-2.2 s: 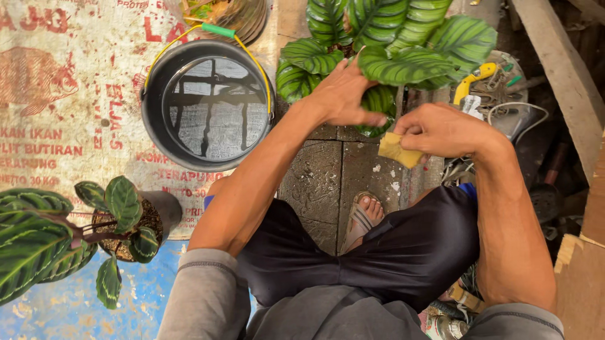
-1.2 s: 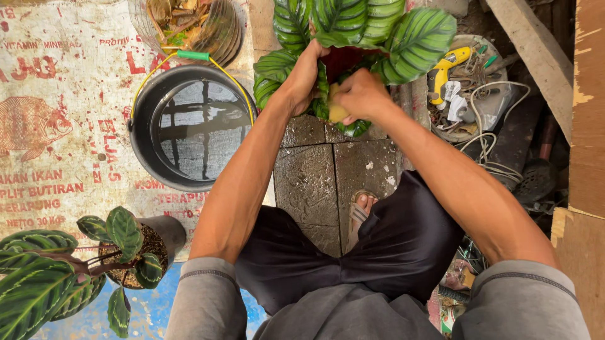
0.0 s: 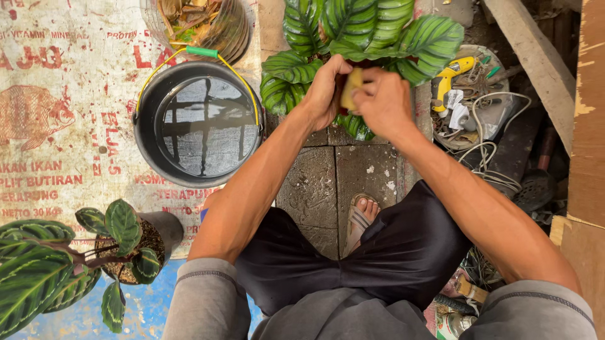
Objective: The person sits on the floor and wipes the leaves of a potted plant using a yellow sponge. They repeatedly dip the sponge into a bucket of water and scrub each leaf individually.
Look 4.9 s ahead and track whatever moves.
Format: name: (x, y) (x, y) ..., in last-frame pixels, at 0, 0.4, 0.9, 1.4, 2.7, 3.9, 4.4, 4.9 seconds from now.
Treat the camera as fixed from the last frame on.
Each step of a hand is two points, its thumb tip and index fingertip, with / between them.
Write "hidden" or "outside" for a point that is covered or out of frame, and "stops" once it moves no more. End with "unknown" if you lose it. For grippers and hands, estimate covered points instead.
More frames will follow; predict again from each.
yellow sponge: (352, 90) (340, 108) (408, 166) (463, 56) (338, 54) (323, 94) (322, 123) (319, 139)
left hand: (349, 64)/(362, 74) (346, 64)/(355, 71) (353, 100)/(353, 92) (337, 84)/(351, 82) (305, 70)/(343, 62) (305, 89)/(329, 76) (298, 94)/(325, 84) (313, 104)/(329, 95)
right hand: (357, 90)/(359, 75) (346, 107)/(341, 98) (417, 166)/(405, 156) (505, 51)/(478, 34) (351, 54)/(339, 46) (339, 87)/(329, 85) (339, 117)/(326, 111) (334, 140)/(321, 130)

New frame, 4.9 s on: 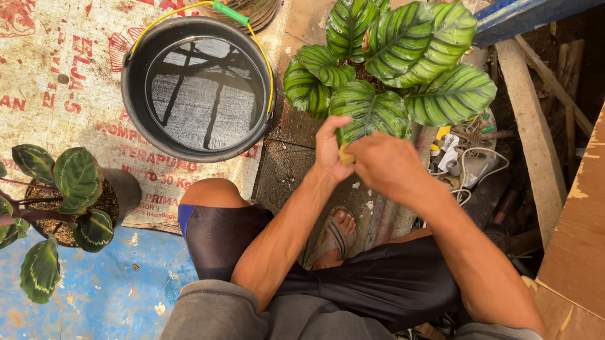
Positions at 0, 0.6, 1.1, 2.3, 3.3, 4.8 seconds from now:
yellow sponge: (347, 154) (405, 102) (381, 108) (383, 105) (388, 113) (493, 95)
left hand: (344, 116)/(361, 112) (342, 126)/(365, 117) (332, 115)/(361, 105) (335, 116)/(363, 107) (344, 123)/(358, 113) (309, 124)/(325, 109)
right hand: (363, 159)/(352, 145) (416, 105)/(407, 94) (402, 103)/(394, 96) (396, 116)/(383, 104) (405, 105)/(392, 92) (520, 96)/(511, 76)

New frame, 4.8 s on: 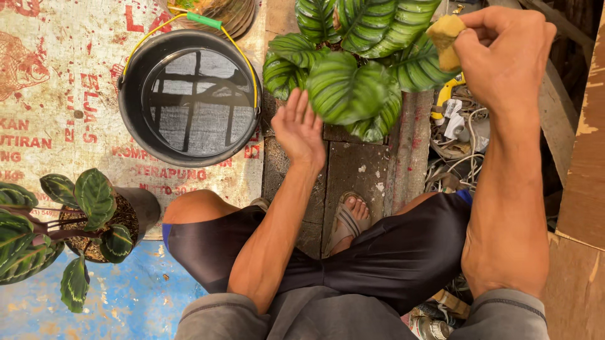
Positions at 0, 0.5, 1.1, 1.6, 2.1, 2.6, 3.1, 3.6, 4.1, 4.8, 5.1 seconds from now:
yellow sponge: (446, 40) (463, 31) (506, 15) (504, 16) (427, 48) (318, 95) (300, 99) (299, 81) (298, 79) (318, 88) (322, 88)
potted plant with broad light-green striped leaves: (345, 55) (345, 55) (347, 53) (360, 50) (353, 41) (339, 39) stops
left hand: (284, 108)/(299, 91) (370, 130)/(363, 122) (365, 89)/(366, 82) (320, 92)/(324, 89) (304, 93)/(317, 91) (290, 90)/(322, 80) (274, 91)/(307, 80) (286, 92)/(306, 79) (271, 93)/(299, 67) (297, 93)/(309, 83) (287, 89)/(308, 76)
right hand: (471, 35)/(459, 16) (490, 27)/(476, 11) (531, 12)/outside (536, 21)/outside (446, 41)/(434, 30) (337, 106)/(319, 94) (330, 98)/(311, 90) (318, 83)/(309, 78) (315, 90)/(300, 79) (332, 90)/(323, 86) (338, 98)/(329, 91)

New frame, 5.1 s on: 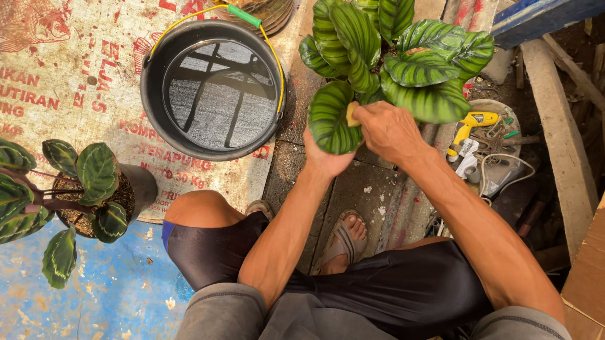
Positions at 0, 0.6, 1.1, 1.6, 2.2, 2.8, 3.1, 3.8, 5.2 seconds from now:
yellow sponge: (353, 114) (340, 136) (355, 97) (349, 109) (346, 101) (336, 100) (326, 124) (345, 142) (376, 185)
left hand: (316, 107)/(340, 99) (312, 104)/(345, 95) (317, 105)/(354, 99) (323, 109)/(351, 105) (324, 108)/(343, 95) (324, 110)/(347, 98) (308, 101)/(335, 97) (321, 109)/(333, 93) (373, 123)/(383, 107)
right hand: (366, 127)/(359, 118) (359, 136)/(346, 127) (366, 114)/(359, 104) (365, 117)/(356, 106) (355, 106)/(350, 94) (349, 108)/(340, 93) (342, 129)/(327, 116) (358, 149)/(346, 138) (382, 182)/(378, 178)

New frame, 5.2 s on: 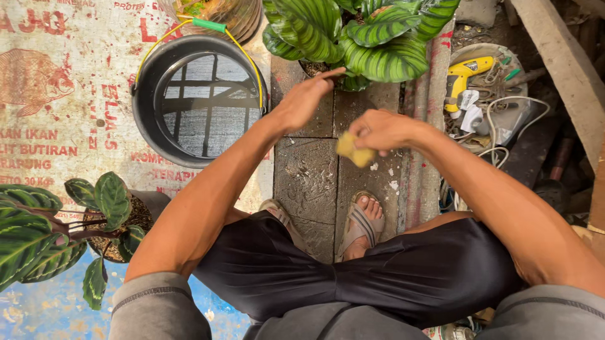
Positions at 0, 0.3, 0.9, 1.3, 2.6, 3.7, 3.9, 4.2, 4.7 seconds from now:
yellow sponge: (354, 149) (321, 98) (324, 86) hidden (314, 115) (343, 69) (352, 58) (346, 66) (354, 86)
left hand: (327, 86)/(339, 71) (308, 55)/(335, 57) (315, 65)/(332, 69) (332, 76)/(325, 53) (306, 59)/(326, 58) (329, 84)/(335, 53) (321, 84)/(326, 54) (330, 114)/(330, 50) (320, 80)/(330, 58)
right hand: (358, 144)/(356, 142) (324, 97)/(323, 99) (333, 80)/(328, 82) (337, 73)/(330, 60) (333, 115)/(325, 105) (350, 61)/(346, 53) (356, 63)/(351, 54) (346, 69)/(342, 67) (362, 78)/(359, 76)

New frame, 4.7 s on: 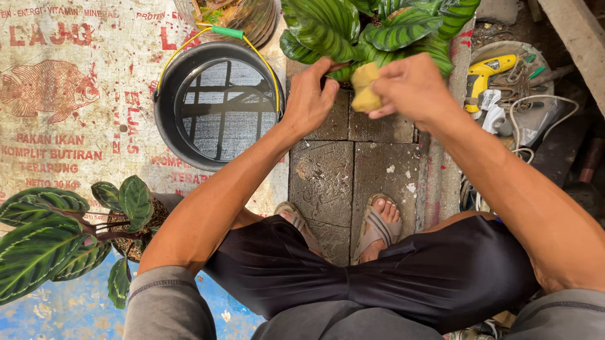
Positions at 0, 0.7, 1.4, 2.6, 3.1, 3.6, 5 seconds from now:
yellow sponge: (366, 87) (359, 96) (408, 40) (312, 112) (310, 99) (407, 76) (332, 90)
left hand: (332, 81)/(342, 58) (343, 89)/(359, 52) (328, 106)/(347, 78) (281, 111)/(314, 96) (297, 96)/(323, 90) (301, 105)/(317, 97) (314, 110)/(327, 100)
right hand: (374, 78)/(372, 76) (365, 82)/(362, 89) (423, 25)/(408, 33) (331, 120)/(313, 110) (326, 100)/(312, 89) (413, 72)/(409, 67) (343, 97)/(332, 93)

